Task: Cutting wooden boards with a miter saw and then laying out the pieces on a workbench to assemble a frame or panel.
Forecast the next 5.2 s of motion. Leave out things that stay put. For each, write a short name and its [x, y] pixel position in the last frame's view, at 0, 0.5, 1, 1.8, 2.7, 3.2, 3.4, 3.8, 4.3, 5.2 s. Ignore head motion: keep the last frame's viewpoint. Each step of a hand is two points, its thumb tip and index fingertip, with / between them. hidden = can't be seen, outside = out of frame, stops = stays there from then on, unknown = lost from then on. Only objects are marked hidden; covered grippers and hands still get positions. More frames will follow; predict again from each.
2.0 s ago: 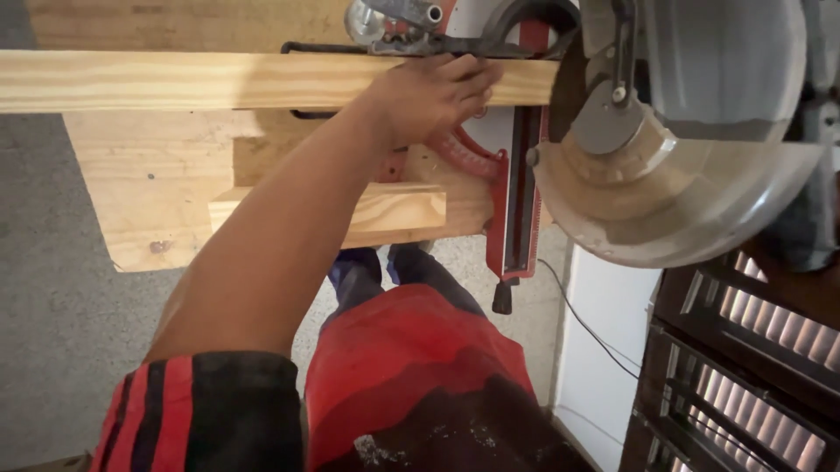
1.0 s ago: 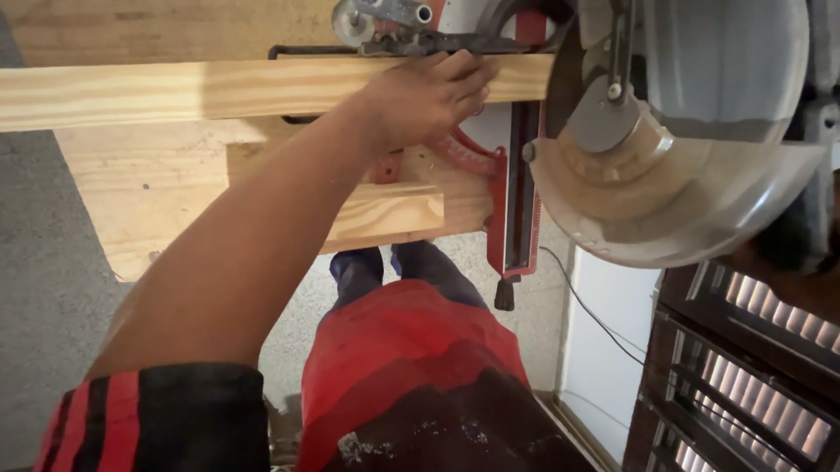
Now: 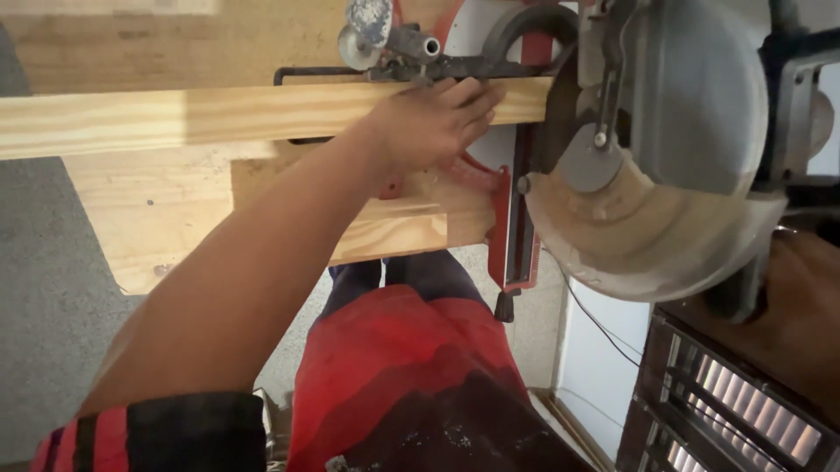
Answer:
miter saw head with blade guard: [663, 157] [646, 157] [640, 163] [631, 161] [628, 145] [815, 108] stops
long grooved pine board: [249, 114] [243, 126] [248, 130] [246, 128] [224, 125] [281, 138] [283, 136] [271, 124] [318, 133] [308, 115]
small pine offcut: hidden hidden hidden hidden hidden hidden hidden [607, 113] [619, 164] [656, 189]
left hand: [480, 176]/[488, 114] [451, 136]/[479, 119] [450, 140]/[478, 125] [452, 137]/[478, 124] [449, 135]/[481, 124] [483, 167]/[486, 146] [465, 156]/[490, 139] [429, 152]/[441, 117] [480, 143]/[485, 129] [433, 146]/[441, 119]
right hand: [665, 298]/[696, 291] [660, 300]/[718, 269] [658, 278]/[702, 286] [636, 271]/[671, 272] [620, 298]/[669, 229] outside [699, 220]/[734, 203] [582, 132]/[637, 98] [606, 189]/[636, 161] [556, 160]/[555, 152]

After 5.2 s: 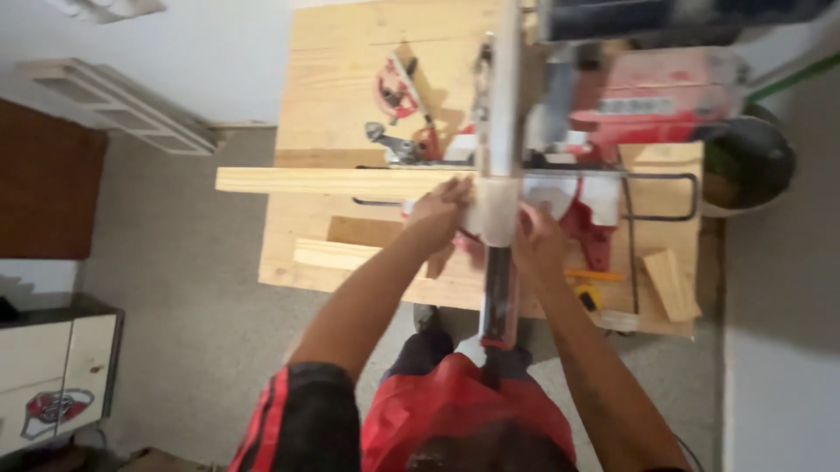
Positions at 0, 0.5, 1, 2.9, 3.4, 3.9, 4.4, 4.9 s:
long grooved pine board: [361, 182] [392, 185] [366, 190] outside outside outside outside outside
left hand: [457, 227]/[465, 209] [376, 198]/[388, 181] [240, 189]/[244, 184] outside outside outside outside outside
right hand: [517, 226]/[525, 225] [524, 191]/[532, 199] [522, 194]/[541, 192] unknown

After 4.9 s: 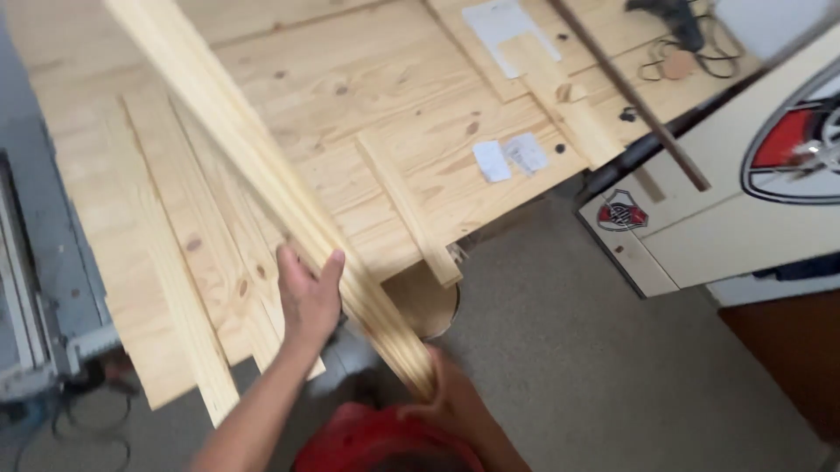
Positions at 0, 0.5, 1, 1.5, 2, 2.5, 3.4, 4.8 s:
long grooved pine board: [289, 197] [329, 182] [360, 207] [330, 184] [323, 176] [324, 180] [404, 143] [414, 170]
medium pine board: [408, 210] [408, 210] [408, 210] [408, 210] [408, 210] [405, 197] [565, 114] [406, 229]
left hand: [336, 253]/[310, 262] [384, 198]/[312, 190] [377, 221]/[338, 203] [351, 200]/[312, 188] [349, 185]/[312, 186] [352, 186]/[302, 173] [396, 158]/[392, 149] [383, 273]/[345, 234]
right hand: [396, 416]/[419, 350] [421, 350]/[411, 318] [409, 315]/[400, 299] [371, 271]/[370, 256] [367, 260]/[382, 264] [397, 247]/[423, 201] [558, 162]/[563, 142] [447, 234]/[421, 217]

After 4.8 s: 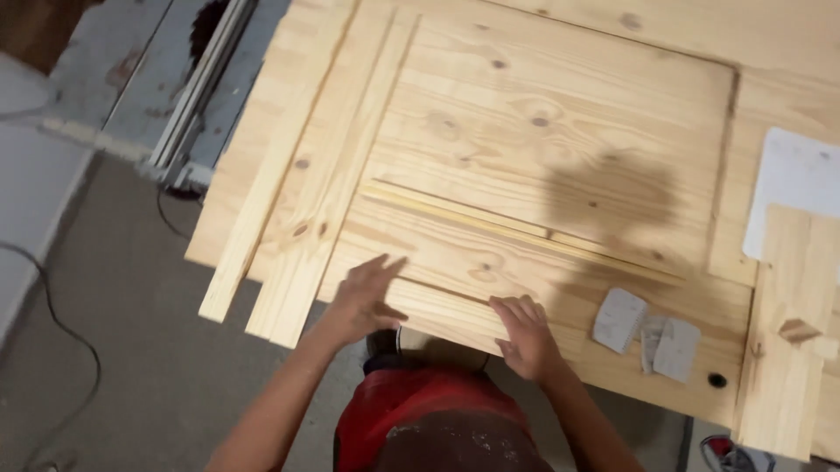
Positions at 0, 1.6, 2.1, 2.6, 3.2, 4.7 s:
medium pine board: [446, 315] hidden hidden hidden [471, 312] [471, 312]
stack of short pine boards: hidden outside outside outside outside [467, 277]
left hand: [401, 322]/[404, 260] outside outside outside outside [395, 158]/[358, 129]

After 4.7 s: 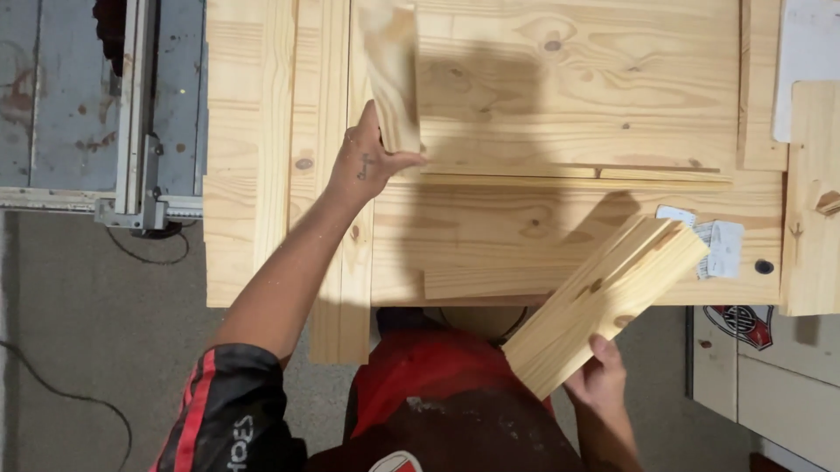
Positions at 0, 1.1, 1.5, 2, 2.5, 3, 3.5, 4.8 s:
stack of short pine boards: [606, 305] [645, 297] [641, 300] [638, 301] [637, 305] [632, 305] [630, 288] [495, 235]
short pine board with wavy grain: [392, 76] [412, 120] [408, 122] [410, 125] [407, 123] [419, 125] [460, 118] [460, 118]
left hand: [431, 159]/[378, 136] [397, 166]/[380, 166] [402, 166]/[379, 169] [401, 167]/[381, 171] [393, 174]/[385, 166] [402, 184]/[390, 129] [580, 357]/[587, 284] [484, 162]/[488, 129]
right hand: [594, 337]/[574, 294] [635, 332]/[608, 284] [632, 329]/[604, 285] [634, 331]/[609, 286] [630, 340]/[607, 293] [618, 338]/[601, 294] [597, 325]/[597, 280] [532, 267]/[507, 218]

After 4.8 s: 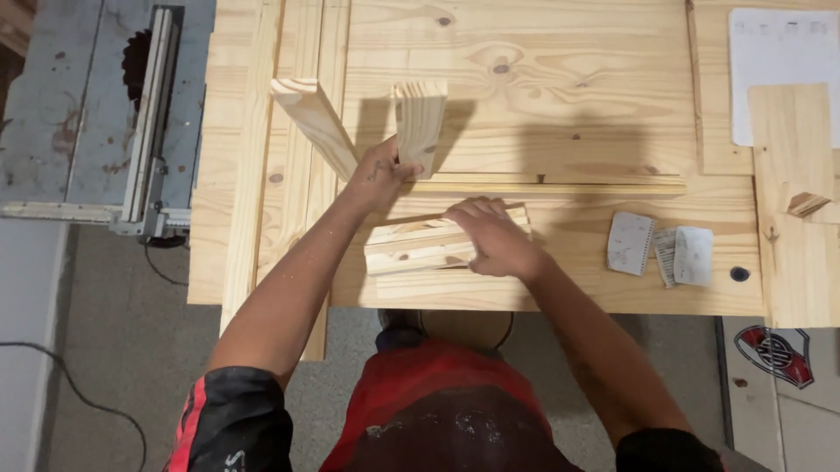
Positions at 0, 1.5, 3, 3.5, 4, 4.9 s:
long grooved pine board: [525, 185] [525, 185] [519, 197] [520, 196] [527, 205] [527, 205]
short pine board with wavy grain: [316, 127] [316, 127] [316, 127] [316, 127] [376, 59] [369, 89]
short pine board with dark knot: [419, 128] [466, 143] [682, 135] [680, 123] [627, 83] [420, 102]
left hand: [415, 168]/[419, 139] [450, 187]/[447, 169] [373, 181]/[360, 181] [354, 178]/[360, 186] [390, 140]/[363, 120] [388, 160]/[350, 159]
right hand: [470, 267]/[444, 220] [448, 202]/[456, 194] [690, 171]/[693, 173] [687, 162]/[693, 159] [590, 151]/[614, 145] [423, 145]/[436, 129]

